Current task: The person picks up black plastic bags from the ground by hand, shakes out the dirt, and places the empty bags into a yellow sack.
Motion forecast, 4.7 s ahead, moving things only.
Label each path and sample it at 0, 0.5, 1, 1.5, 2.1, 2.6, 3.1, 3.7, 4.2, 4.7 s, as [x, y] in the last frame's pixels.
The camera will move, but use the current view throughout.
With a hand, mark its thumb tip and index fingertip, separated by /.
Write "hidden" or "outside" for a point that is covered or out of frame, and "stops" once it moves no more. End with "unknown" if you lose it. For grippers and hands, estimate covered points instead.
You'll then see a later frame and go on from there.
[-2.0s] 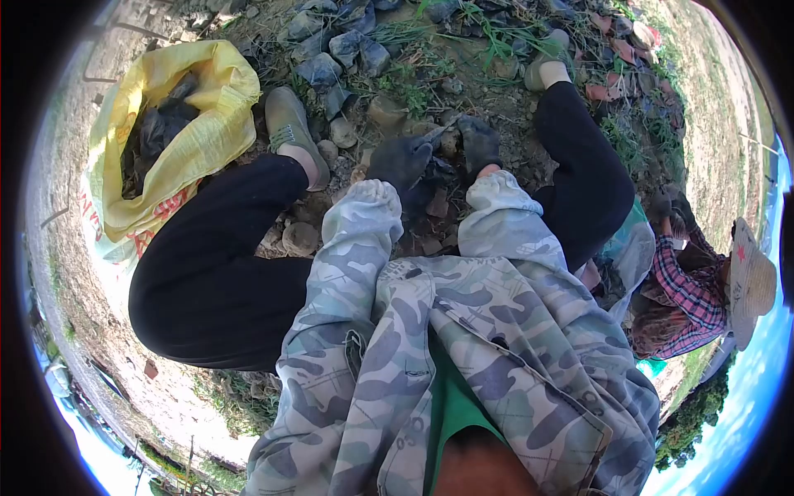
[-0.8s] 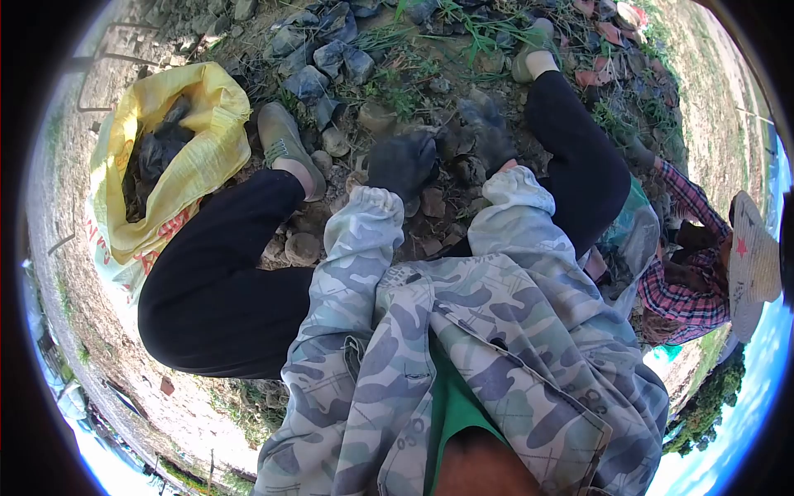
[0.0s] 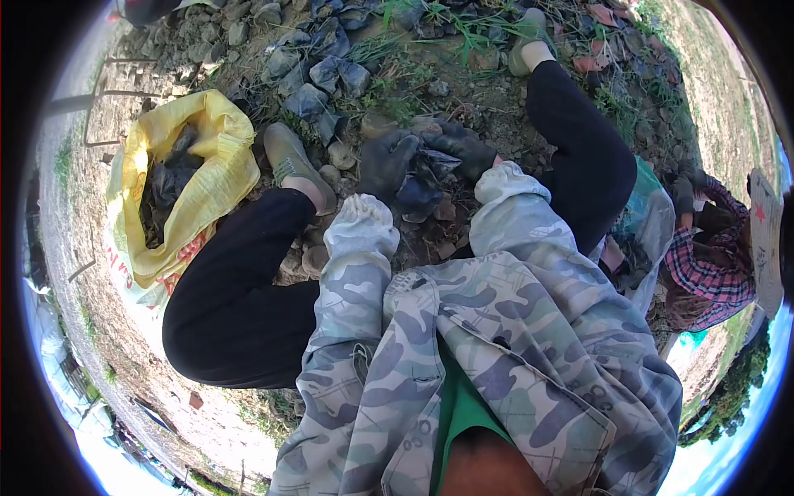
bunch of crumpled black plastic bags: [419, 188] [394, 172] [238, 111] [167, 178] [182, 163] [173, 161] [175, 149] stops
black plastic seedling bag: [437, 161] [404, 141] hidden hidden hidden hidden hidden hidden hidden hidden
black plastic seedling bag: hidden hidden hidden hidden hidden hidden [342, 68] [352, 76] [346, 77] [401, 51]
left hand: [414, 141]/[416, 141] [369, 135]/[374, 136] [214, 85]/[225, 71] [168, 164]/[168, 161] [178, 182]/[176, 176] [174, 200]/[172, 191] [241, 125]/[243, 109] [354, 114]/[360, 108] [354, 121]/[360, 113] [347, 117]/[350, 108]
right hand: [428, 149]/[415, 136] [481, 109]/[469, 104] [479, 128]/[478, 127] [467, 139]/[478, 133] [434, 130]/[430, 112] outside [359, 64]/[337, 52] [368, 85]/[354, 70] [361, 80]/[353, 70] [411, 39]/[412, 39]

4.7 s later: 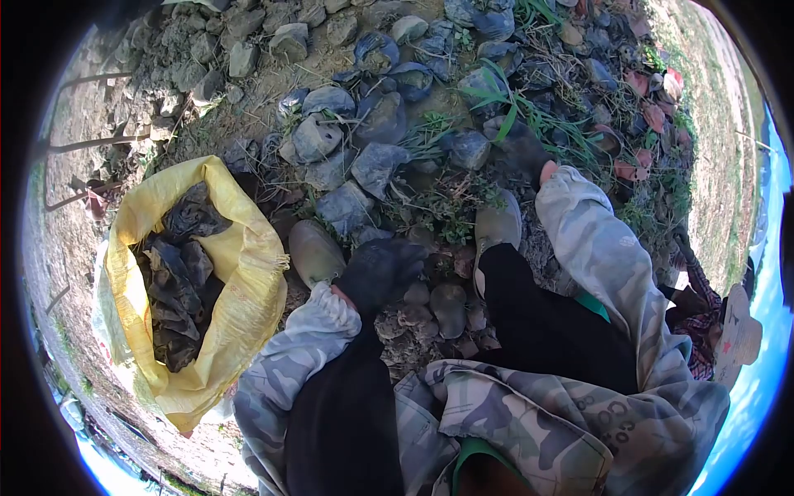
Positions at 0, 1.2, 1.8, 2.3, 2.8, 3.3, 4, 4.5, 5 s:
black plastic seedling bag: [483, 89] [483, 89] [483, 89] [483, 89] [483, 89] [480, 78] [505, 81] [501, 73] [511, 61]
left hand: [419, 269]/[421, 253] [421, 267]/[425, 249] [422, 263]/[427, 247] [419, 261]/[422, 247] [419, 260]/[422, 246] [422, 257]/[425, 243] [426, 264]/[426, 250] [422, 265]/[421, 250] [431, 252]/[431, 239]
right hand: [485, 140]/[483, 136] [482, 147]/[487, 133] [484, 123]/[485, 116] [498, 86]/[493, 89] [515, 100]/[518, 89] [477, 73]/[480, 57] [505, 87]/[512, 79] [513, 68]/[522, 68] [525, 61]/[534, 60]

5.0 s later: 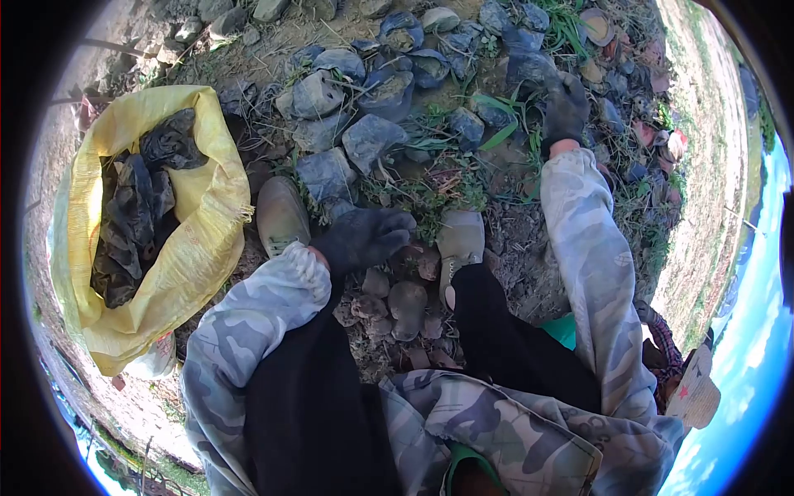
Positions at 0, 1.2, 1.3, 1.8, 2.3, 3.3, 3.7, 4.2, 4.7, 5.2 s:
black plastic seedling bag: [465, 126] [465, 126] [465, 126] [465, 126] [465, 126] [465, 126] [465, 126] [465, 126] [465, 126] [493, 138]
black plastic seedling bag: [531, 74] [374, 191] [376, 192] [382, 189] [385, 189] [391, 189] [392, 190] [392, 189] [388, 181] hidden
black plastic seedling bag: hidden hidden hidden [505, 173] [520, 173] [527, 180] [530, 186] [535, 187] [413, 181] [386, 187]
left hand: [405, 240]/[407, 227] [377, 220]/[384, 181] [378, 219]/[384, 175] [378, 194]/[390, 180] [379, 193]/[391, 178] [381, 202]/[396, 182] [385, 191]/[395, 181] [386, 196]/[397, 180] [384, 179]/[396, 163] [378, 194]/[385, 168]
right hand: [546, 77]/[554, 78] [486, 156]/[499, 128] [485, 155]/[502, 119] [493, 183]/[511, 156] [508, 177]/[521, 168] [535, 186]/[537, 179] [541, 187]/[544, 184] [552, 189]/[557, 189] [399, 206]/[399, 201] [490, 134]/[495, 124]

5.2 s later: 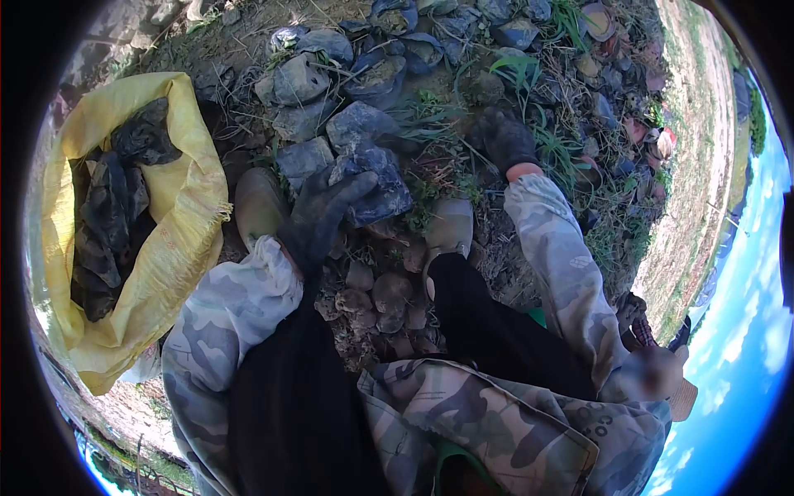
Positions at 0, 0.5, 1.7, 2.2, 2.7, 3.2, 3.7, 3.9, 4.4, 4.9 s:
black plastic seedling bag: [485, 129] [487, 161] [493, 145] [490, 139] [491, 109] [382, 162] [362, 188] stops
black plastic seedling bag: [377, 186] [368, 188] [373, 189] [372, 189] [374, 187] [354, 190] hidden hidden hidden hidden
black plastic seedling bag: [376, 77] [376, 77] [376, 77] [376, 77] [376, 77] [376, 77] [376, 77] [376, 84] [462, 101] [463, 106]
left hand: [369, 195]/[375, 164] [349, 202]/[368, 179] [359, 205]/[375, 178] [365, 203]/[373, 171] [362, 208]/[373, 181] [354, 214]/[366, 182] [350, 216]/[357, 187] [349, 213]/[366, 186] [348, 226]/[352, 188] [349, 223]/[357, 185]
right hand: [482, 124]/[487, 114] [470, 172]/[475, 165] [495, 138]/[502, 133] [501, 128]/[510, 125] [506, 115]/[519, 117] [387, 163]/[384, 144] [426, 104]/[432, 74] [387, 96]/[387, 69] [486, 97]/[476, 91] [470, 119]/[484, 114]

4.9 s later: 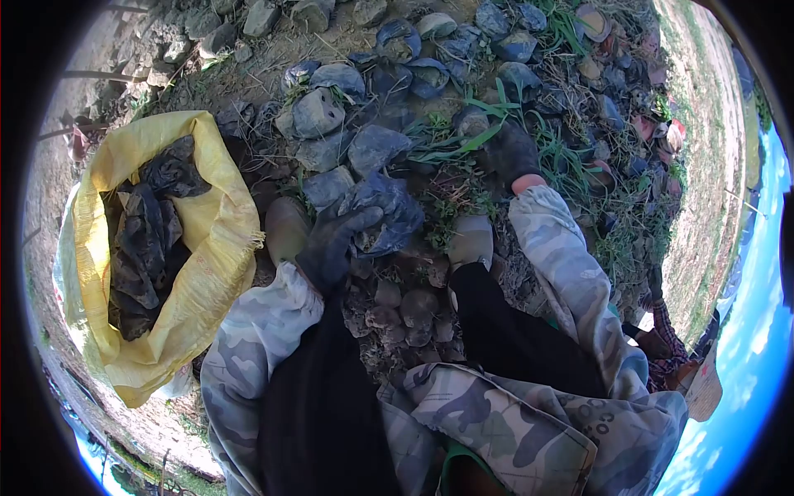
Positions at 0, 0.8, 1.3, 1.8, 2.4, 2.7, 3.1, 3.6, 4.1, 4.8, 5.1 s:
black plastic seedling bag: [473, 125] [485, 135] [479, 139] [500, 117] [375, 220] [353, 229] [370, 226] [374, 225] [368, 224] [375, 226] [380, 223]
black plastic seedling bag: [427, 77] [427, 77] [427, 77] [427, 77] [427, 77] [400, 81] [418, 84] [450, 97] [441, 95] [449, 87] [466, 75]
left hand: [374, 245]/[379, 209] [378, 239]/[386, 211] [387, 252]/[395, 210] [380, 243]/[392, 216] [367, 208]/[392, 195] [358, 228]/[374, 203] [370, 220]/[390, 205] [375, 219]/[394, 197] [364, 220]/[384, 197] [372, 218]/[391, 197] [381, 214]/[399, 192]
right hand: [480, 137]/[493, 131] [512, 128]/[515, 128] [482, 131]/[493, 136] [530, 122]/[525, 135] [404, 150]/[398, 135] [420, 91]/[429, 79] [418, 92]/[425, 76] [451, 104]/[455, 86] [434, 107]/[443, 77] [464, 89]/[466, 85] [476, 79]/[483, 78]

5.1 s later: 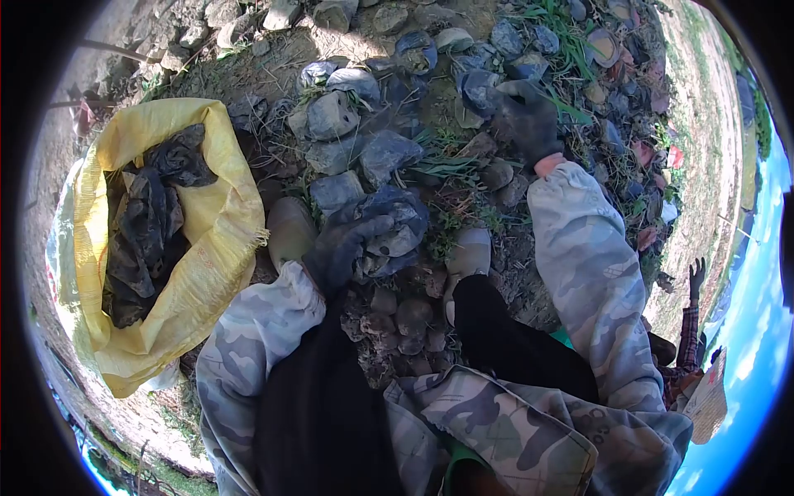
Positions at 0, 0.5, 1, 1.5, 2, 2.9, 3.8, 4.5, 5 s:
black plastic seedling bag: [481, 93] [378, 229] [378, 221] [383, 225] [383, 228] [387, 228] hidden hidden hidden
black plastic seedling bag: [475, 60] [475, 60] [475, 74] [467, 82] [460, 80] [464, 97] [390, 212] [391, 223] [394, 224]
black plastic seedling bag: [402, 95] [402, 95] [402, 95] [402, 95] [402, 95] [402, 95] [402, 95] [446, 102] [434, 96]
left hand: [392, 222]/[410, 202] [353, 199]/[381, 195] [363, 213]/[378, 206] [368, 229]/[376, 212] [366, 230]/[373, 215] [367, 234]/[378, 216] [366, 204]/[384, 196] [367, 226]/[378, 218] [372, 230]/[381, 213]
right hand: [491, 98]/[497, 97] [395, 213]/[386, 199] [474, 76]/[477, 73] [481, 99]/[484, 99] [449, 97]/[456, 69] [479, 87]/[479, 81] [417, 116]/[406, 92] [471, 100]/[471, 91] [428, 113]/[434, 69]

